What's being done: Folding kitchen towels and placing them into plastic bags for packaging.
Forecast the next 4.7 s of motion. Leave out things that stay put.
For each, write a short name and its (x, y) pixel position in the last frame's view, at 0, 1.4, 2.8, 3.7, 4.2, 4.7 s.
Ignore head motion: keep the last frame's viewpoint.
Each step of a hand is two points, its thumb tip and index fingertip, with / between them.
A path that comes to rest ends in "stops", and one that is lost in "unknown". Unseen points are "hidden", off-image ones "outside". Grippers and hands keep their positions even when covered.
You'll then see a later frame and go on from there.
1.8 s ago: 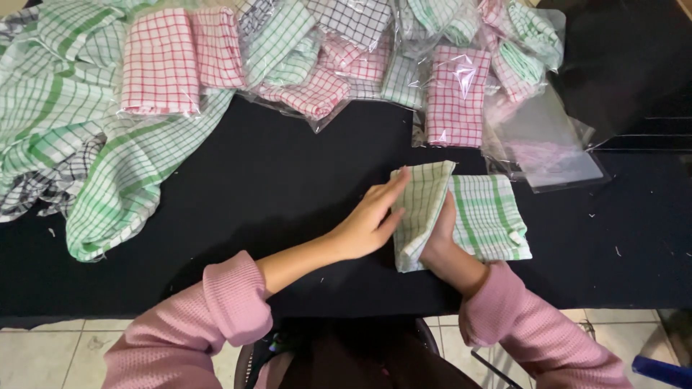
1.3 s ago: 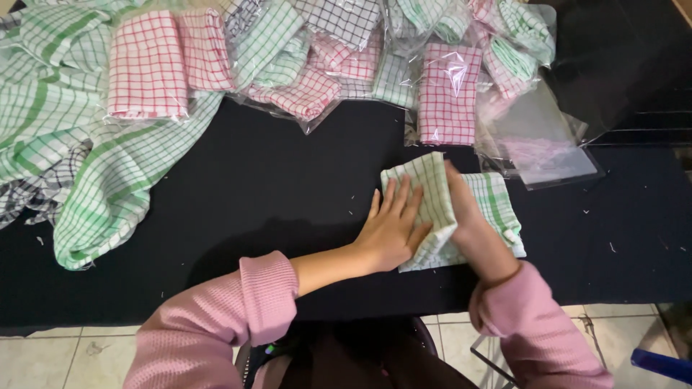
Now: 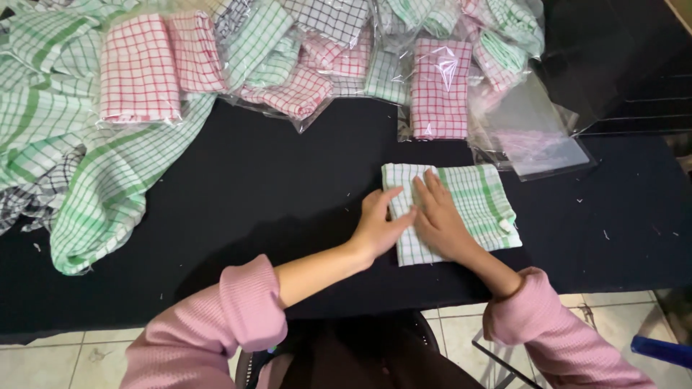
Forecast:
folded green checked towel: (454, 213) (429, 208) (425, 208) (413, 211) stops
clear plastic bag: (530, 124) (530, 124) (530, 124) (530, 124) (490, 126) (377, 180)
left hand: (422, 223)/(402, 189) (428, 224)/(425, 186) (416, 258)/(415, 250) (345, 188)/(349, 184) (363, 194)/(365, 193) (336, 176)/(361, 166)
right hand: (413, 209)/(414, 178) (442, 160)/(413, 174) (443, 183)/(440, 159) (544, 136)/(542, 126) (502, 102)/(497, 115) (441, 123)/(420, 139)

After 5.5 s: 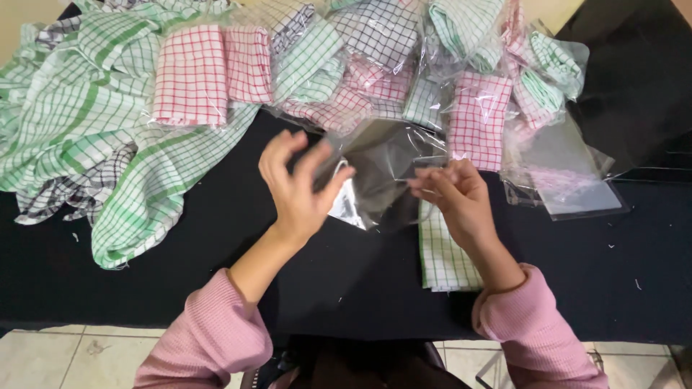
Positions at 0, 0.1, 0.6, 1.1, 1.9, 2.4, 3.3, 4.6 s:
folded green checked towel: (446, 251) (446, 251) (446, 251) (446, 251) (446, 251) (456, 240) (472, 227) (416, 213)
clear plastic bag: (381, 173) (373, 165) (374, 164) (360, 168) (362, 170) (365, 174) (363, 172) (365, 152)
left hand: (358, 174)/(342, 150) (383, 202)/(371, 182) (392, 219)/(380, 196) (374, 208)/(374, 192) (361, 194)/(362, 181) (365, 207)/(367, 185) (366, 208)/(367, 180) (377, 190)/(339, 168)
right hand: (437, 178)/(448, 176) (431, 176)/(441, 177) (407, 195)/(425, 188) (406, 190)/(403, 175) (482, 212)/(498, 201) (450, 215)/(459, 208) (481, 208)/(485, 190) (424, 187)/(437, 177)

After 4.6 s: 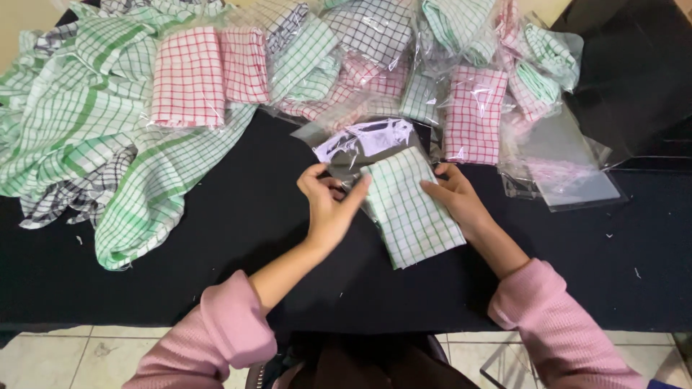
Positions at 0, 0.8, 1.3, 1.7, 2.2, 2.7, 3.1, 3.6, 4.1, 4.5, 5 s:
folded green checked towel: (413, 207) (379, 194) (372, 187) (359, 179) (345, 179) (382, 180) outside outside stops
clear plastic bag: (362, 149) (335, 156) (325, 168) (345, 182) (353, 184) (390, 191) outside outside stops
bagged red checked towel: (187, 78) (187, 78) (187, 78) (187, 78) (187, 78) (187, 78) (187, 78) (187, 78) (187, 78) (191, 73) (238, 3)
bagged red checked towel: (244, 66) (244, 66) (244, 66) (244, 66) (244, 66) (244, 66) (244, 66) (244, 66) (244, 66) (249, 56) outside
left hand: (374, 186)/(337, 166) (372, 186)/(367, 183) (367, 187)/(363, 180) (389, 205)/(388, 208) (386, 211)/(385, 209) (398, 225)/(401, 215) (395, 228)/(400, 208) (363, 188)/(368, 183) (274, 128)/(238, 79) (235, 83)/(239, 55) outside
right hand: (422, 182)/(435, 172) (420, 206)/(430, 174) (403, 201)/(401, 197) (390, 190)/(393, 184) (442, 160)/(429, 168) (423, 180)/(410, 162) outside (393, 64)/(399, 52) (465, 214)/(467, 196) (469, 218)/(469, 200) (471, 221)/(471, 202)

